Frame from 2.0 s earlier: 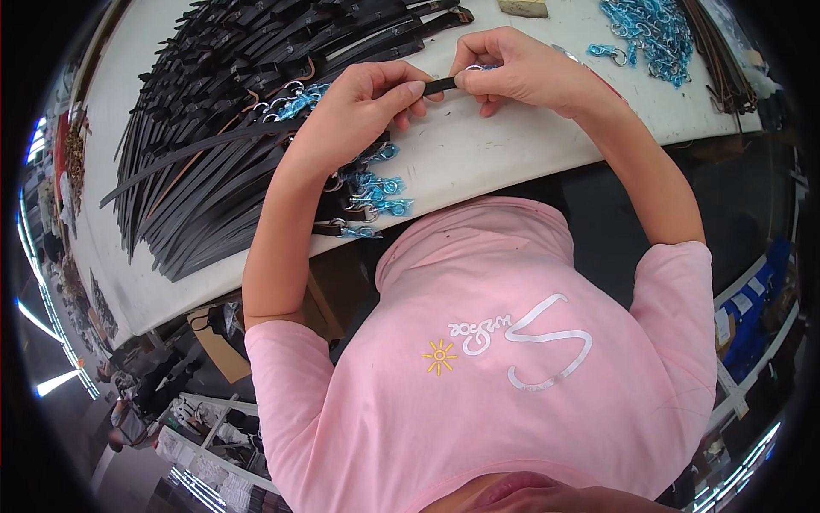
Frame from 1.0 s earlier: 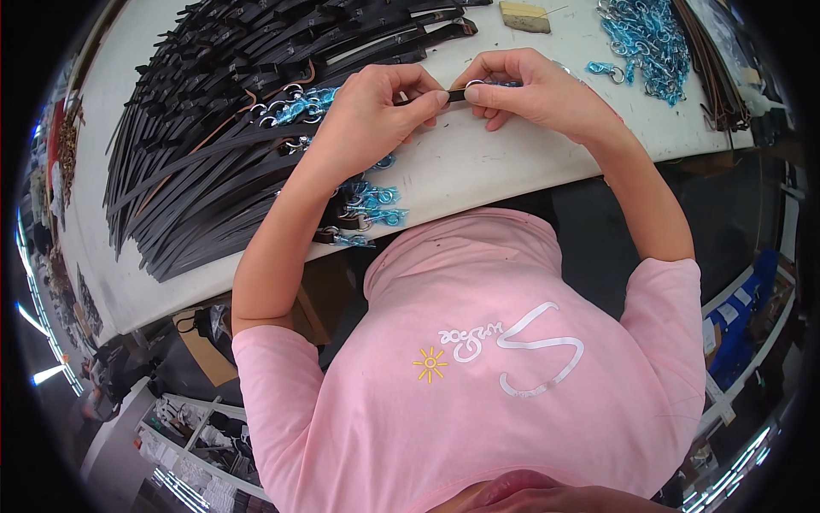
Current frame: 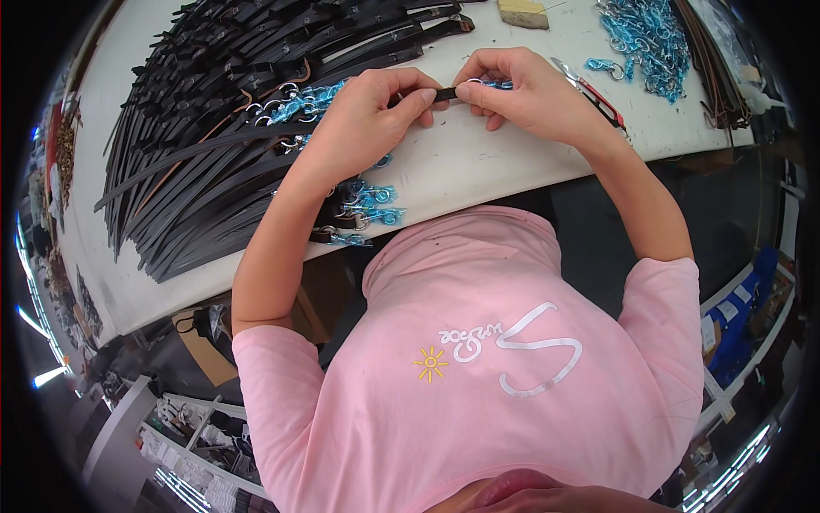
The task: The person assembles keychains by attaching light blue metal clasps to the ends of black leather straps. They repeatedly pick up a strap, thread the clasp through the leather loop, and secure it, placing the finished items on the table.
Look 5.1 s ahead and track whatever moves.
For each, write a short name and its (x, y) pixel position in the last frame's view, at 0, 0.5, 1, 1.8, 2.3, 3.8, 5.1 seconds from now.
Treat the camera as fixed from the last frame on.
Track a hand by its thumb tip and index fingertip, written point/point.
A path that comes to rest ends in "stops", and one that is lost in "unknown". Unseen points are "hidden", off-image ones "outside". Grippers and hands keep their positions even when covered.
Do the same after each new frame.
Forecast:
black leather strap with blue clasp: (275, 131) (273, 131) (272, 135) (269, 138) (264, 134) (249, 133) (257, 131)
left hand: (437, 95)/(437, 100) (439, 91)/(429, 102) (421, 106)/(417, 87) (422, 109)/(415, 91) (415, 103)/(413, 90) (435, 96)/(435, 107) (432, 96)/(437, 106)

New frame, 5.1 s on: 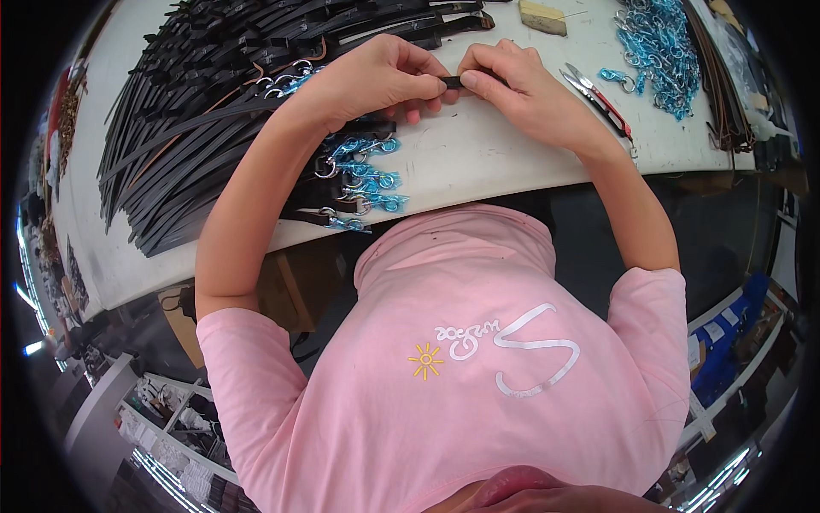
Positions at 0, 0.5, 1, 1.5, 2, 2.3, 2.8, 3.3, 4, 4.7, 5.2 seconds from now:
left hand: (446, 88)/(449, 98) (447, 86)/(452, 98) (447, 86)/(451, 99) (445, 87)/(450, 99) (445, 74)/(448, 96) (451, 69)/(448, 93) (446, 76)/(447, 89) (444, 80)/(446, 89) (448, 79)/(446, 90) (433, 94)/(428, 81) (418, 93)/(420, 74)
right hand: (468, 84)/(468, 84) (467, 84)/(467, 84) (470, 82)/(468, 85) (468, 82)/(468, 86) (469, 81)/(469, 87) (470, 81)/(469, 86) (469, 80)/(468, 86) (467, 84)/(466, 85) (468, 82)/(468, 86) (471, 76)/(469, 83) (441, 81)/(450, 89)

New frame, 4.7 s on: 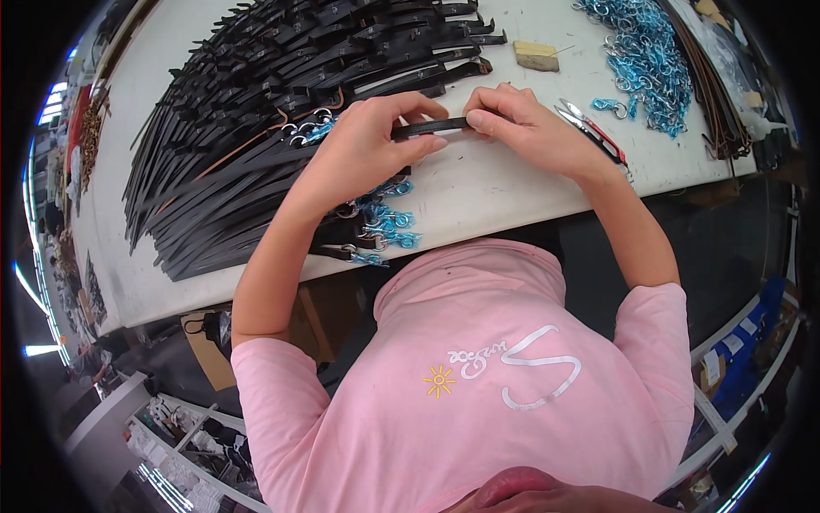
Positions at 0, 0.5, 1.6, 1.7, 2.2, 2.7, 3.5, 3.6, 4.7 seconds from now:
left hand: (441, 139)/(437, 126) (428, 138)/(429, 120) (431, 134)/(428, 118) (430, 132)/(427, 116) (431, 126)/(424, 109) (429, 128)/(425, 111) (436, 120)/(431, 103) (437, 118)/(434, 102) (442, 117)/(429, 103)
right hand: (474, 120)/(474, 125) (448, 126)/(457, 132) (450, 110)/(458, 122) (451, 110)/(461, 123) (447, 114)/(456, 127) (450, 113)/(458, 123) (459, 103)/(467, 114) (458, 103)/(468, 114) (448, 97)/(451, 112)

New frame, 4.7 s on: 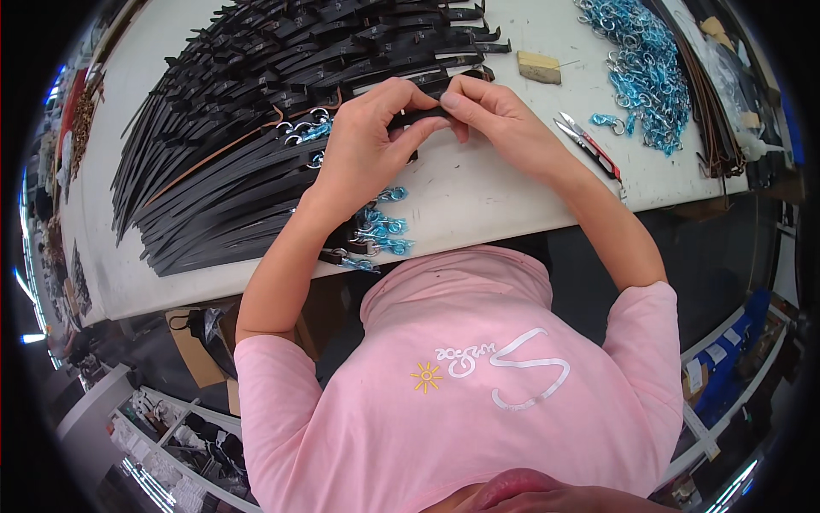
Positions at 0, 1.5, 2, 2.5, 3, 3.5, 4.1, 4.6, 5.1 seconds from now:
black leather strap with blue clasp: (292, 151) (274, 159) (283, 156) (288, 153) (286, 158) (289, 154) outside (503, 51) (514, 64)
left hand: (440, 124)/(427, 109) (440, 120)/(435, 134) (429, 122)/(420, 106) (426, 133)/(420, 114) (422, 133)/(419, 114) (421, 134)/(421, 115) (389, 24)/outside (492, 171)/(509, 156) (500, 172)/(507, 161)
right hand: (447, 104)/(449, 120) (456, 119)/(458, 120) (456, 110)/(455, 111) (441, 122)/(445, 117) (442, 118)/(450, 124) (470, 119)/(459, 119) (467, 132)/(462, 114) (527, 163)/(522, 150) (597, 145)/(596, 129)

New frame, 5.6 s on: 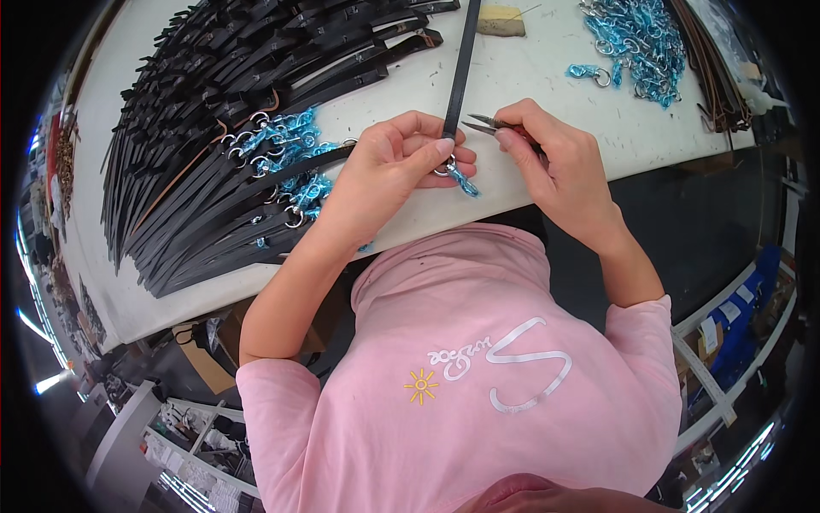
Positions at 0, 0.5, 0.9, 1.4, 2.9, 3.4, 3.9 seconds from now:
black leather strap with blue clasp: (468, 36) (463, 51) (459, 58) (462, 55) (465, 48) (463, 48) (458, 55)
red and black thread snips: (510, 133) (502, 134) (499, 135) (505, 120) (475, 110) (501, 121) (488, 124)
right hand: (503, 137)/(502, 127) (498, 140)/(496, 130) (497, 141)/(500, 135) (498, 130)/(499, 124) (487, 122)/(489, 110) (496, 129)/(498, 122) (491, 131)/(494, 124)

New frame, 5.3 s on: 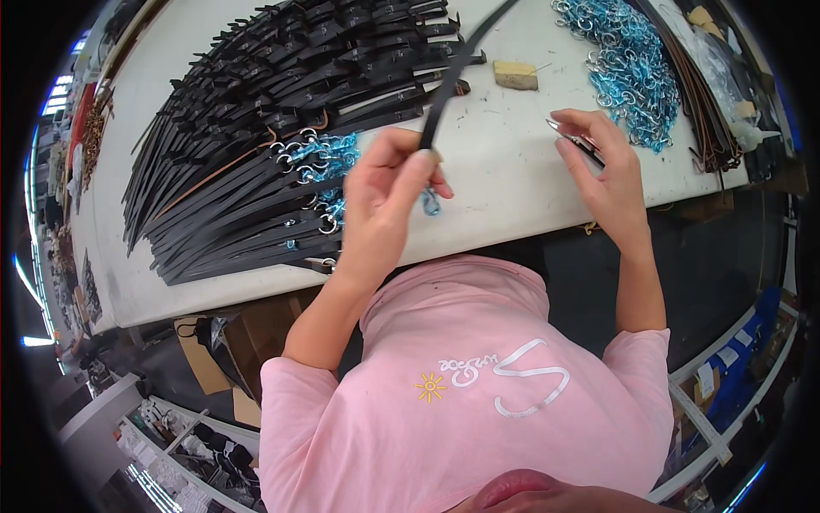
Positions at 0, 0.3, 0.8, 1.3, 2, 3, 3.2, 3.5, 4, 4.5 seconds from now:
black leather strap with blue clasp: (464, 54) (71, 277) (234, 219) (245, 215) (205, 230) (207, 203) (219, 187) (211, 197) (197, 215) (212, 210)
left hand: (418, 153)/(422, 151) (113, 260)/(120, 243) (281, 186)/(307, 166) (278, 190)/(314, 173) (137, 273)/(142, 248) (261, 188)/(261, 177) (230, 164)/(233, 161) (340, 4)/outside (281, 197)/(275, 169) (287, 189)/(281, 163)
right hand: (564, 143)/(561, 119) (475, 155)/(467, 128) (345, 189)/(343, 168) (354, 189)/(352, 176) (359, 187)/(361, 180) (332, 160)/(320, 149) (468, 56)/(460, 49) (543, 47)/(537, 44) (402, 137)/(379, 117) (311, 156)/(321, 148)

